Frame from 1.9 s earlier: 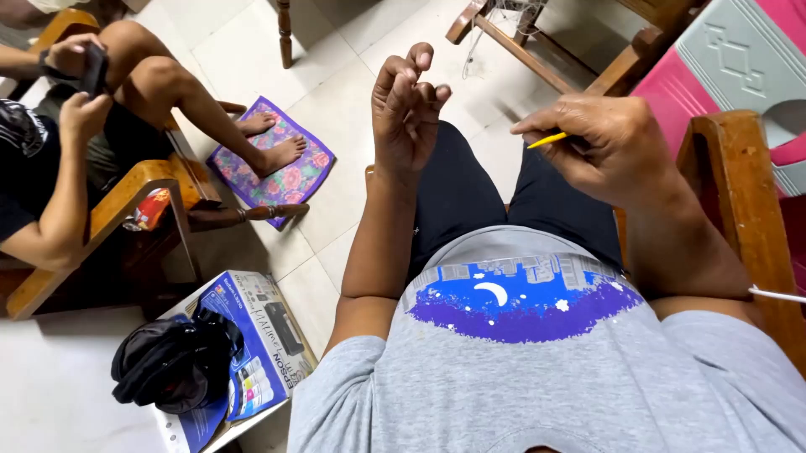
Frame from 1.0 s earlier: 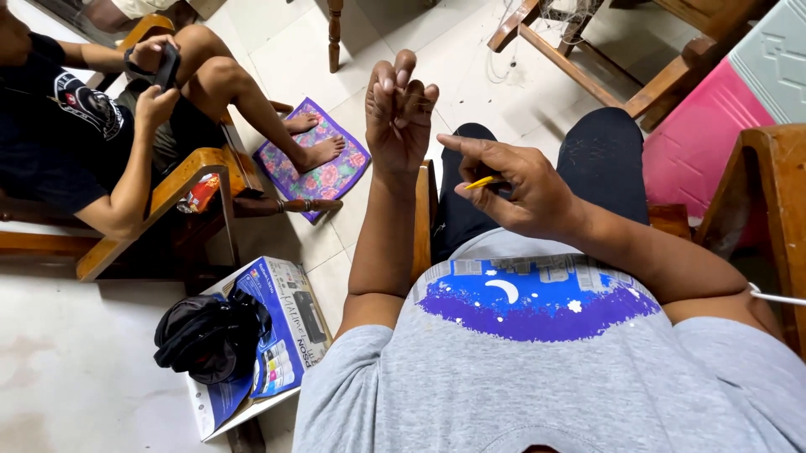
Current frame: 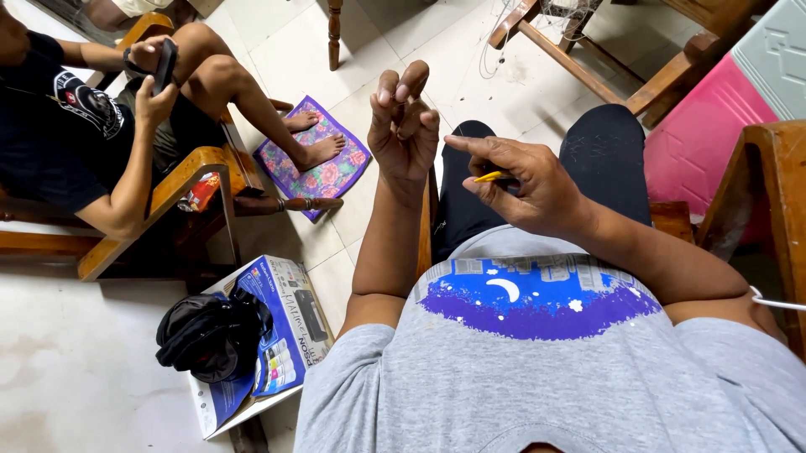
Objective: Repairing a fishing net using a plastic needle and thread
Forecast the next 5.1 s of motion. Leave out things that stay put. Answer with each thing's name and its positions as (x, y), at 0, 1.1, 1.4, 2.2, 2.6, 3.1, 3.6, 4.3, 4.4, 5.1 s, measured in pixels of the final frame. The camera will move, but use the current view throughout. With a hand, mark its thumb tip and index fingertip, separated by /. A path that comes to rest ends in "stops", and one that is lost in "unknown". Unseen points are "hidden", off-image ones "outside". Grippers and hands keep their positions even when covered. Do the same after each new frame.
yellow plastic netting needle: (495, 176) (498, 181) (486, 181) (498, 184) (538, 128) (532, 83) (503, 100) (559, 139) (545, 138) (579, 192)
clear nylon fishing net with thread: (489, 48) (506, 44) (505, 46) (505, 42) (513, 40) (515, 41) (532, 40) (516, 59) (514, 61) (524, 73)
left hand: (379, 96)/(386, 103) (464, 103)/(433, 103) (475, 100)/(440, 104) (462, 94)/(434, 117) (457, 85)/(433, 111) (477, 96)/(453, 116) (494, 112)/(468, 125) (484, 96)/(453, 116) (482, 97)/(453, 117) (494, 116)/(458, 121)
right hand: (466, 182)/(450, 139) (470, 188)/(454, 138) (462, 186)/(443, 140) (474, 183)/(451, 137) (540, 151)/(490, 88) (525, 73)/(530, 70) (508, 113)/(525, 84) (554, 141)/(559, 129) (527, 144)/(531, 125) (548, 174)/(535, 172)

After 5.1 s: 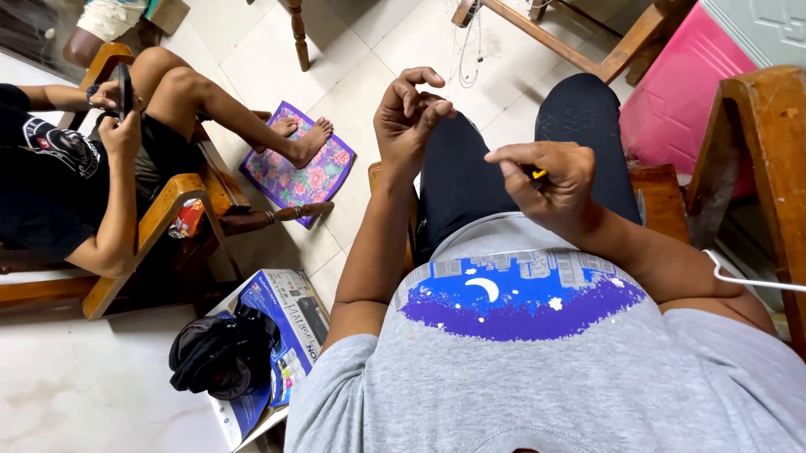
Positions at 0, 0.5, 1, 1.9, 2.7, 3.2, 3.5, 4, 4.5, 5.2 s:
yellow plastic netting needle: (539, 174) (544, 167) (503, 172) (512, 70) (547, 143) (557, 170) (536, 179) (511, 105) (487, 109) (499, 105)
clear nylon fishing net with thread: (467, 57) (475, 60) (481, 58) (486, 44) (481, 53) (479, 52) (491, 55) (494, 53) (504, 54) (520, 52)
left hand: (447, 105)/(412, 114) (460, 102)/(425, 107) (468, 110)/(431, 112) (471, 109)/(431, 112) (456, 103)/(430, 113) (455, 103)/(424, 112) (474, 114)/(441, 112) (488, 138)/(449, 119) (502, 145)/(459, 123) (445, 93)/(465, 124)
right hand: (506, 159)/(491, 159) (508, 155)/(491, 158) (476, 167)/(459, 163) (468, 71)/(469, 80) (529, 154)/(504, 121) (529, 161)/(517, 119) (507, 173)/(485, 149) (502, 110)/(495, 122) (489, 113)/(495, 117) (503, 113)/(523, 107)

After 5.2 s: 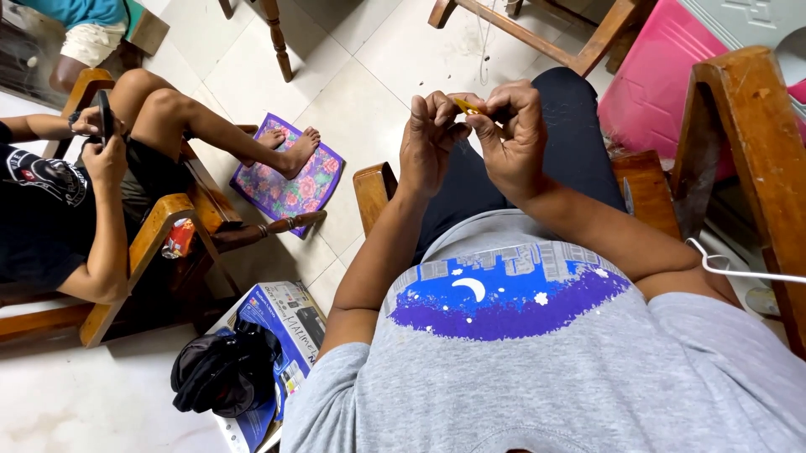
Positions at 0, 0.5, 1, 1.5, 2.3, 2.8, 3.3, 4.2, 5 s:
yellow plastic netting needle: (469, 107) (469, 99) (503, 95) (526, 91) hidden hidden hidden (496, 42) (444, 67)
clear nylon fishing net with thread: (485, 53) (486, 50) (474, 52) (466, 57) (466, 61) (407, 56) (395, 56) (394, 49) (409, 46)
left hand: (415, 98)/(438, 127) (416, 99)/(443, 127) (459, 107)/(435, 122) (431, 112)/(426, 124) (425, 110)/(422, 124) (399, 103)/(368, 136) (376, 110)/(365, 156) (357, 101)/(353, 141) (387, 99)/(376, 139)
right hand: (473, 115)/(492, 107) (467, 100)/(467, 92) (534, 94)/(538, 85) (492, 89)/(490, 67) outside unknown

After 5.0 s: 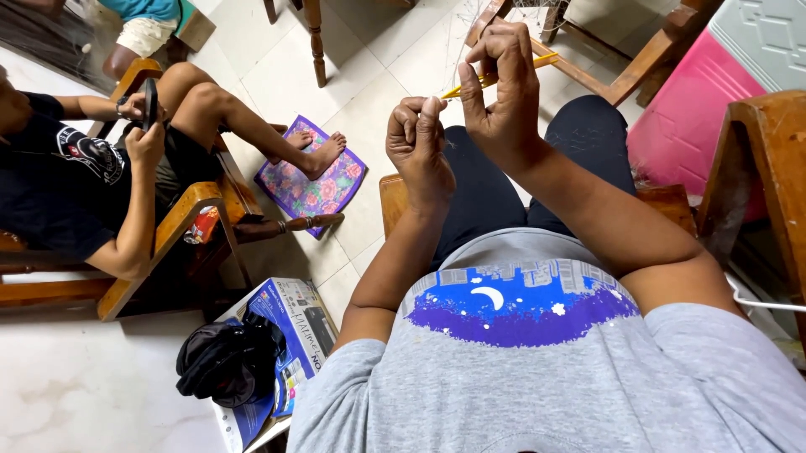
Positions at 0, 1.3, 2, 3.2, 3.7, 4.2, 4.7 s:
yellow plastic netting needle: (494, 78) (534, 162) (515, 193) (527, 140) (517, 200) (554, 177) (582, 171)
clear nylon fishing net with thread: (461, 57) (468, 62) (478, 73) (472, 70) (457, 61) (462, 67) (466, 61)
left hand: (432, 104)/(417, 141) (438, 94)/(419, 134) (452, 104)/(428, 142) (449, 107)/(426, 146) (420, 103)/(419, 131) (438, 96)/(409, 127) (440, 94)/(408, 127)
right hand: (466, 62)/(471, 63) (532, 142)/(527, 137) (480, 188)/(472, 187) (502, 140)/(487, 138) (493, 203)/(487, 202) (518, 177)/(513, 153) (541, 160)/(533, 163)

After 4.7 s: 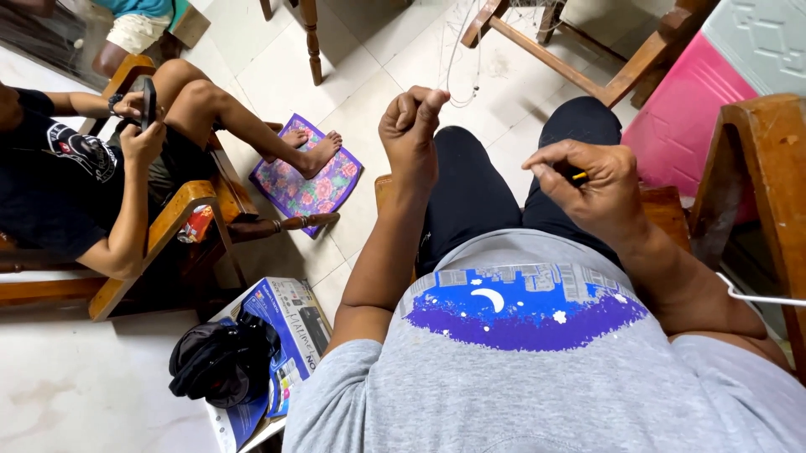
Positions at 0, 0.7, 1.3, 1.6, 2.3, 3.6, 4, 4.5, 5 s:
yellow plastic netting needle: (579, 175) (579, 147) (575, 147) (570, 153) (573, 224) (746, 62) (724, 57) (695, 9) hidden
clear nylon fishing net with thread: (463, 63) (454, 58) (451, 61) (460, 64) outside outside outside outside outside
left hand: (437, 96)/(405, 129) (410, 125)/(401, 132) (423, 135)/(390, 138) (413, 149)/(404, 115) (480, 154)/(521, 47) (620, 122)/(710, 23) (631, 130)/(715, 28) (620, 132)/(676, 33) (620, 138)/(692, 30)
right hand: (538, 164)/(530, 166) (540, 133)/(533, 132) (535, 135)/(529, 134) (531, 149)/(524, 147) (531, 213)/(520, 216) (779, 63)/(756, 48) (760, 61)/(747, 41) (696, 5)/(713, 1) unknown

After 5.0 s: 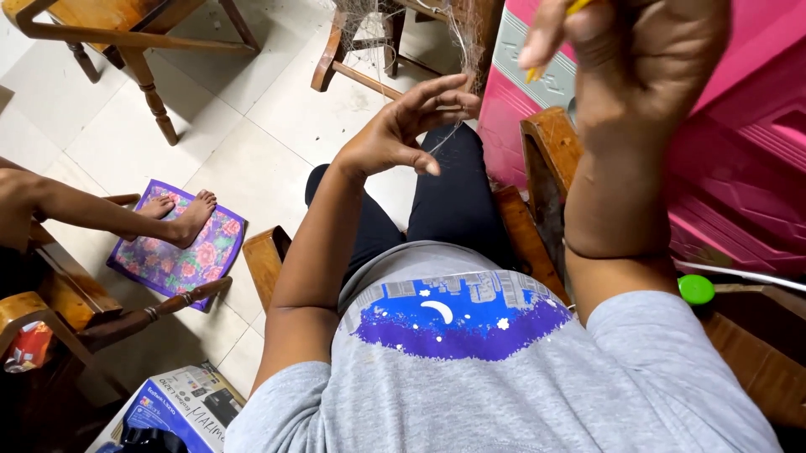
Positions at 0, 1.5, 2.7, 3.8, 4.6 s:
yellow plastic netting needle: hidden (446, 111) (481, 124) (480, 67) (448, 186)
clear nylon fishing net with thread: (460, 44) (462, 48) (460, 48) (444, 19) (453, 46)
left hand: (438, 171)/(461, 78) (457, 167)/(462, 94) (461, 160)/(433, 120) (425, 124)/(430, 78) (428, 141)/(440, 95)

